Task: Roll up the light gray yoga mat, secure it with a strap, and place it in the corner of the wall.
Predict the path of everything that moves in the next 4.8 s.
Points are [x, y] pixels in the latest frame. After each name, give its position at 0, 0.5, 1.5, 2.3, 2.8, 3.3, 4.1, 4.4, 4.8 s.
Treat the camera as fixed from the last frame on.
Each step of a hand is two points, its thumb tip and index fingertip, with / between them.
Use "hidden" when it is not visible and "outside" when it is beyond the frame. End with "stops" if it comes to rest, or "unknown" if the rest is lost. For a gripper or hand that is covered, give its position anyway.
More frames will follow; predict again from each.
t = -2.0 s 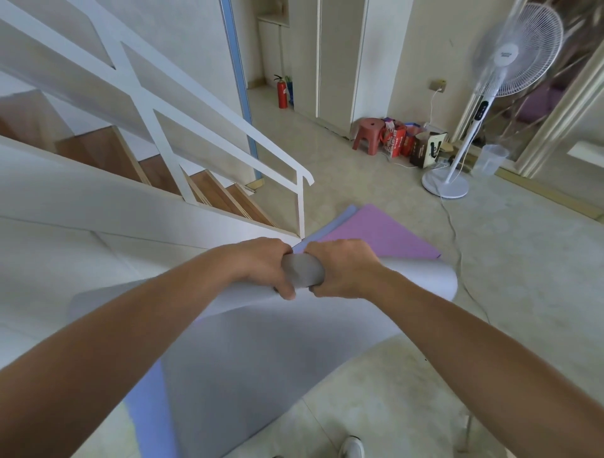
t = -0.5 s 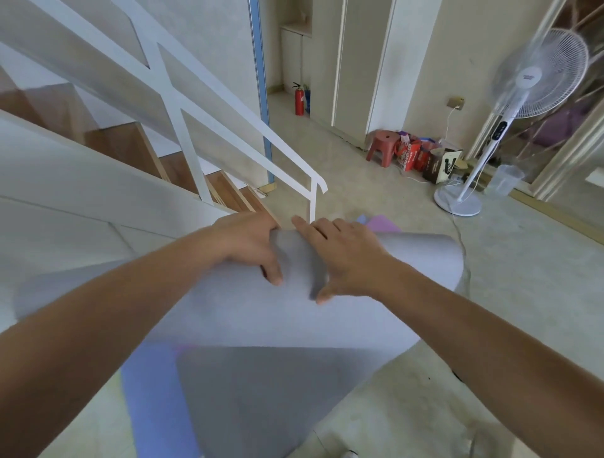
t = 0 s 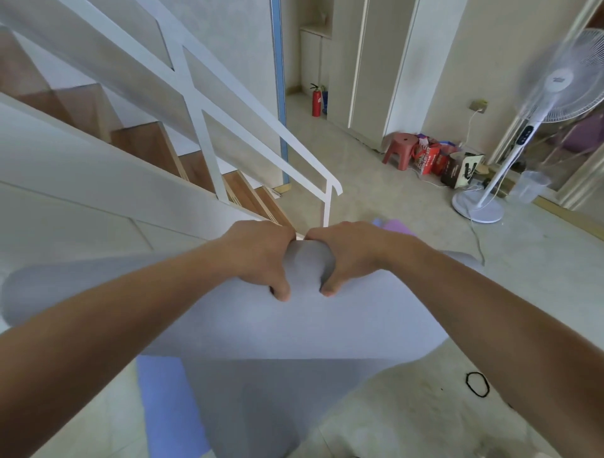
light gray yoga mat: [278, 307] [271, 305] [257, 269] [258, 187] [325, 241] [334, 249] [384, 248] [396, 257] [406, 259]
left hand: [288, 294]/[287, 252] [282, 311]/[281, 265] [265, 247]/[258, 221] [247, 153]/[230, 101] [315, 244]/[301, 175] [346, 235]/[321, 207] [397, 265]/[393, 235] [410, 291]/[383, 228] [413, 291]/[412, 245]
right hand: [320, 292]/[305, 250] [314, 301]/[301, 263] [299, 242]/[278, 189] [297, 148]/[259, 71] [345, 211]/[318, 176] [353, 188]/[361, 211] [393, 195]/[391, 202] [380, 223]/[415, 223] [416, 218]/[402, 230]

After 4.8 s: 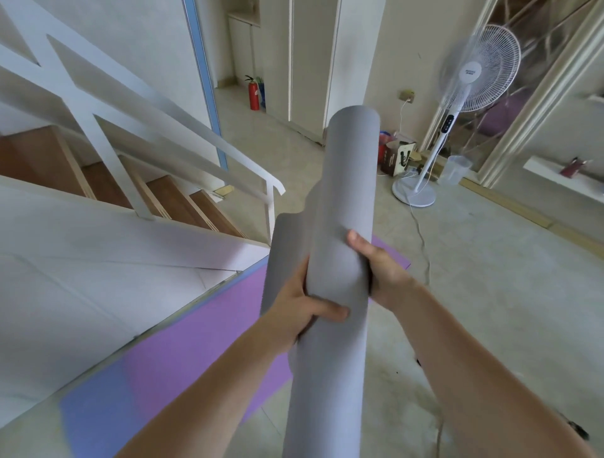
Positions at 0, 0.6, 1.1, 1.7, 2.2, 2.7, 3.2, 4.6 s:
light gray yoga mat: [335, 281] [329, 290] [356, 296] [352, 289] [327, 263] [326, 268] [304, 246] [293, 214]
left hand: [343, 320]/[341, 266] [351, 337]/[326, 282] [349, 309]/[329, 263] [356, 335]/[346, 280] [346, 318]/[307, 259] [314, 323]/[318, 284] [315, 328]/[299, 267] [300, 305]/[271, 232]
right hand: [341, 237]/[332, 246] [325, 257]/[347, 257] [351, 252]/[363, 256] [372, 245]/[355, 249] [321, 242]/[351, 241] [324, 241]/[335, 233] [316, 222]/[311, 221] [306, 236]/[315, 199]

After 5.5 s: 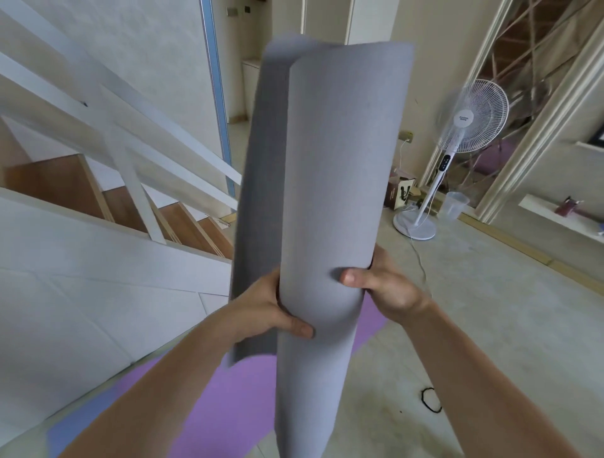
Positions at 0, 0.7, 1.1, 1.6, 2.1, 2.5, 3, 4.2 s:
light gray yoga mat: [323, 246] [348, 249] [354, 280] [388, 336] [410, 371] [411, 372] [396, 377] [387, 366]
left hand: [309, 337]/[311, 277] [338, 336]/[322, 268] [322, 307]/[336, 283] [374, 313]/[375, 329] [397, 352]/[394, 357] [401, 354]/[400, 359] [398, 356]/[387, 365] [371, 373]/[377, 335]
right hand: [332, 281]/[329, 240] [404, 215]/[355, 222] [381, 273]/[368, 276] [418, 309]/[389, 329] [420, 348]/[406, 364] [411, 353]/[417, 365] [415, 348]/[407, 369] [404, 372]/[406, 355]

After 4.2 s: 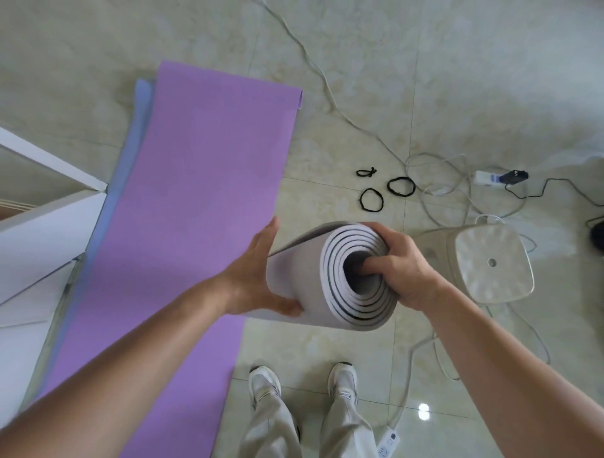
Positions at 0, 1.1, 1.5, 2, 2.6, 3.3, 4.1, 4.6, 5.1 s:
light gray yoga mat: [326, 279] [240, 217] [273, 202] [270, 187] [181, 199] [199, 207] [205, 210] [203, 203] [200, 193]
black elastic loop strap: [371, 200] [371, 200] [373, 197] [362, 151] [149, 128] [98, 174] [152, 180] [166, 191] [160, 194]
left hand: [305, 319]/[280, 222] [330, 212]/[316, 172] [338, 200]/[331, 169] [330, 173]/[314, 143] [171, 186]/[135, 168] [122, 198]/[102, 194] [136, 206]/[132, 205] [123, 189]/[120, 188] [106, 168]/[132, 173]
right hand: [359, 272]/[347, 234] [383, 205]/[388, 205] [365, 204]/[370, 202] [360, 155]/[361, 156] [160, 164]/[156, 156] [78, 145]/[80, 151] [166, 143]/[186, 143] [186, 198]/[193, 193] [181, 194]/[192, 192]

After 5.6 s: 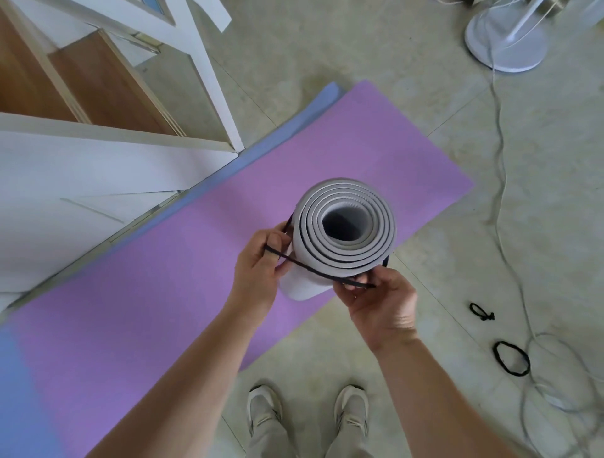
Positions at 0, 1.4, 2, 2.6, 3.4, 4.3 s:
light gray yoga mat: [338, 238] [338, 238] [338, 238] [338, 238] [279, 251] [273, 277]
black elastic loop strap: [321, 274] [305, 248] [297, 266] [292, 254] [76, 379] [76, 379]
left hand: [279, 250]/[286, 254] [270, 245]/[265, 247] [263, 264]/[266, 258] [260, 255]/[258, 249] [212, 180]/[237, 181] [217, 201]/[237, 213]
right hand: [365, 270]/[369, 278] [336, 249]/[335, 258] [329, 270]/[322, 265] [323, 252]/[323, 238] [301, 262]/[288, 225] [225, 208]/[212, 173]

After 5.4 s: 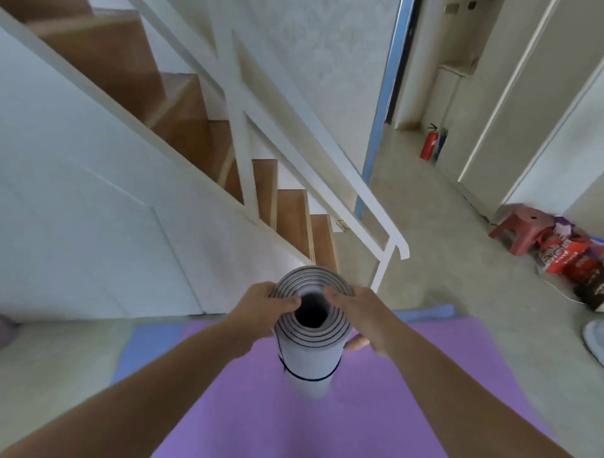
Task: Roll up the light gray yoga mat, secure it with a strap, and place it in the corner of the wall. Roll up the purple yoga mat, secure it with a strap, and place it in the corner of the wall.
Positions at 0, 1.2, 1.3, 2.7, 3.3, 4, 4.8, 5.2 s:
light gray yoga mat: [311, 330] outside outside outside outside outside hidden hidden
left hand: [298, 304]/[294, 304] outside outside outside outside outside [24, 217]/[37, 224] [275, 419]/[281, 425]
right hand: [321, 285]/[331, 293] outside outside outside outside outside [27, 243]/[24, 250] outside

